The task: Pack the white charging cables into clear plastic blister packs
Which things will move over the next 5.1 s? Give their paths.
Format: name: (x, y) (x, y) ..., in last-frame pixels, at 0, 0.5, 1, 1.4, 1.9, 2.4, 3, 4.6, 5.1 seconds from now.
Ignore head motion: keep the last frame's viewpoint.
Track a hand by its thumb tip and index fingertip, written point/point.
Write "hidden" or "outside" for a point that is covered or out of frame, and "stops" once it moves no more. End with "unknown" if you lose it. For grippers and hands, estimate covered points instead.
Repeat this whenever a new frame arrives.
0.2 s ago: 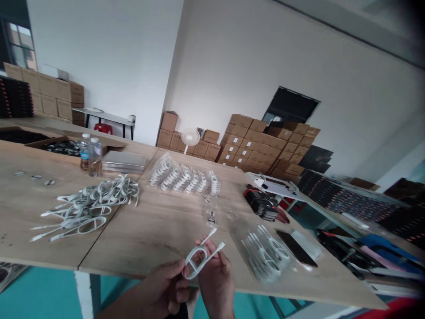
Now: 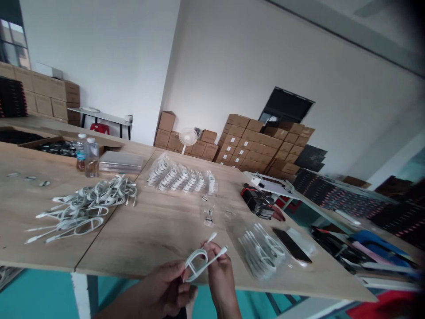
coiled white charging cable: (199, 262) (192, 247) (197, 256) (201, 255) (216, 214) (209, 229) (195, 260) (171, 277) (169, 276)
clear plastic blister pack: (209, 216) (209, 216) (209, 216) (209, 216) (210, 219) (197, 233) (172, 259) (162, 272) (162, 271)
left hand: (185, 258)/(185, 275) (183, 246)/(183, 260) (190, 256)/(186, 274) (191, 256)/(196, 269) (177, 251)/(178, 256) (174, 238)/(174, 240) (171, 229)/(161, 215) (167, 244)/(165, 243) (168, 237)/(162, 243)
right hand: (205, 245)/(201, 250) (202, 246)/(198, 242) (211, 247)/(208, 245) (207, 244)/(201, 239) (213, 211)/(214, 210) unknown

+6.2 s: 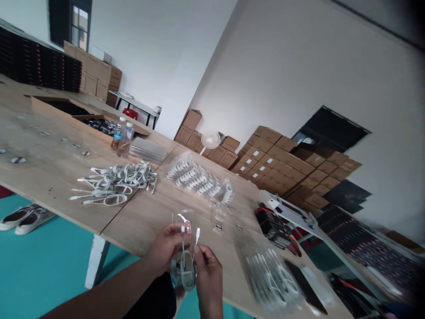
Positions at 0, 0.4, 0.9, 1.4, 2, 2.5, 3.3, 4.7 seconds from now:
coiled white charging cable: (187, 264) (187, 264) (181, 264) (183, 248) (184, 245) (183, 252) (179, 266) (182, 279)
clear plastic blister pack: (183, 257) (182, 257) (180, 257) (182, 248) (182, 245) (180, 254) (178, 260) (182, 279)
left hand: (191, 233)/(189, 229) (193, 234)/(191, 232) (194, 234)/(189, 235) (186, 219)/(180, 223) (180, 217)/(177, 219) (186, 224)/(182, 226) (191, 229)/(186, 230) (198, 246)/(193, 249)
right hand: (195, 244)/(190, 246) (193, 244)/(192, 249) (192, 246)/(187, 254) (189, 258)/(189, 258) (188, 259)/(196, 244) (180, 267)/(181, 261) (184, 254)/(181, 254) (203, 250)/(204, 242)

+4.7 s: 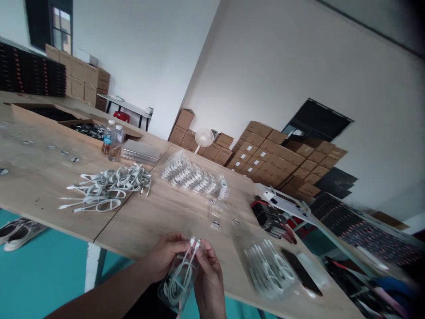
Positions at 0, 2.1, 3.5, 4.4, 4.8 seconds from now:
coiled white charging cable: hidden hidden (206, 240) (205, 211) (190, 201)
left hand: (194, 244)/(189, 247) (159, 195)/(158, 189) (179, 232)/(183, 231) (199, 215)/(201, 219) (186, 194)/(185, 203)
right hand: (199, 247)/(201, 238) (203, 245)/(201, 248) (210, 239)/(201, 244) (207, 211)/(197, 216) (202, 193)/(192, 190)

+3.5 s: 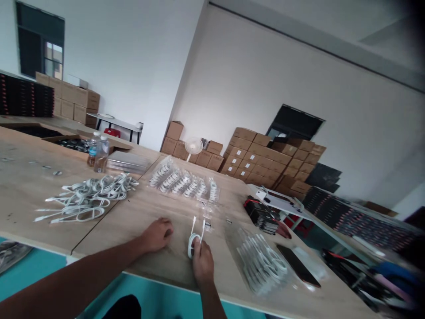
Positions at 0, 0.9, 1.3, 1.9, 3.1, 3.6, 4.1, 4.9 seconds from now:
coiled white charging cable: (195, 240) (192, 210) (177, 202) (175, 202) (186, 204) (200, 204) (191, 220) (178, 220)
clear plastic blister pack: (207, 222) (207, 222) (207, 222) (207, 222) (207, 222) (207, 222) (195, 224) (175, 227)
left hand: (168, 236)/(172, 235) (185, 214)/(189, 219) (172, 195)/(172, 206) (171, 201)/(167, 205) (176, 199)/(178, 210) (174, 203)/(173, 207) (174, 198)/(173, 201) (174, 196)/(175, 202)
right hand: (198, 238)/(191, 247) (193, 209)/(185, 218) (189, 193)/(180, 193) (176, 203)/(173, 207) (186, 194)/(184, 197) (196, 197)/(198, 198) (186, 217)/(185, 222) (174, 205)/(178, 214)

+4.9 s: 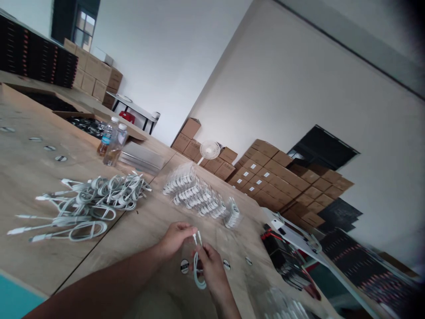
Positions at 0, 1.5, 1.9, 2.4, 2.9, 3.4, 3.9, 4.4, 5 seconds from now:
coiled white charging cable: (199, 265) (182, 251) (186, 238) (190, 241) (187, 241) (185, 242) (182, 234) (181, 222) (184, 222)
clear plastic blister pack: (187, 261) (180, 248) (181, 234) (187, 237) (184, 236) (183, 236) (179, 230) (177, 220) (181, 221)
left hand: (197, 227)/(195, 233) (184, 223)/(178, 223) (184, 214)/(179, 212) (192, 217)/(189, 213) (194, 219)/(192, 218) (195, 220)/(192, 221) (187, 211)/(185, 210) (177, 203)/(175, 202) (180, 204)/(177, 203)
right hand: (197, 242)/(197, 253) (182, 238)/(182, 242) (193, 222)/(188, 229) (195, 227)/(195, 226) (194, 231)/(190, 219) (192, 233)/(188, 218) (190, 230)/(188, 217) (183, 232)/(187, 227) (183, 227)/(186, 227)

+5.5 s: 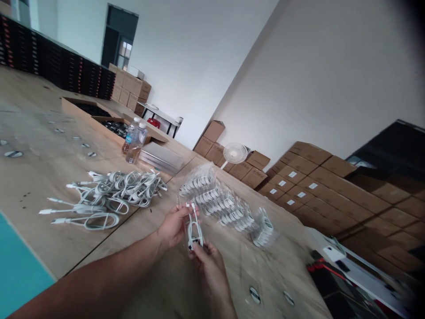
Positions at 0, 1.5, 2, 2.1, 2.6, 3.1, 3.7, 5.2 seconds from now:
coiled white charging cable: (195, 230) (196, 254) (195, 254) (195, 256) (195, 255) (195, 255) (187, 262) (201, 262)
clear plastic blister pack: (193, 229) (196, 251) (197, 248) (196, 250) (195, 251) (195, 251) (186, 258) (199, 259)
left hand: (194, 208)/(192, 206) (210, 242)/(212, 232) (208, 242)/(211, 234) (210, 241)/(211, 233) (207, 235)/(212, 213) (208, 242)/(214, 245) (206, 247)/(202, 248) (215, 252)/(216, 234)
right hand: (195, 242)/(194, 240) (221, 237)/(224, 232) (212, 238)/(214, 233) (213, 238)/(216, 237) (218, 237)/(216, 240) (219, 235)/(215, 242) (209, 246)/(203, 243) (217, 236)/(219, 227)

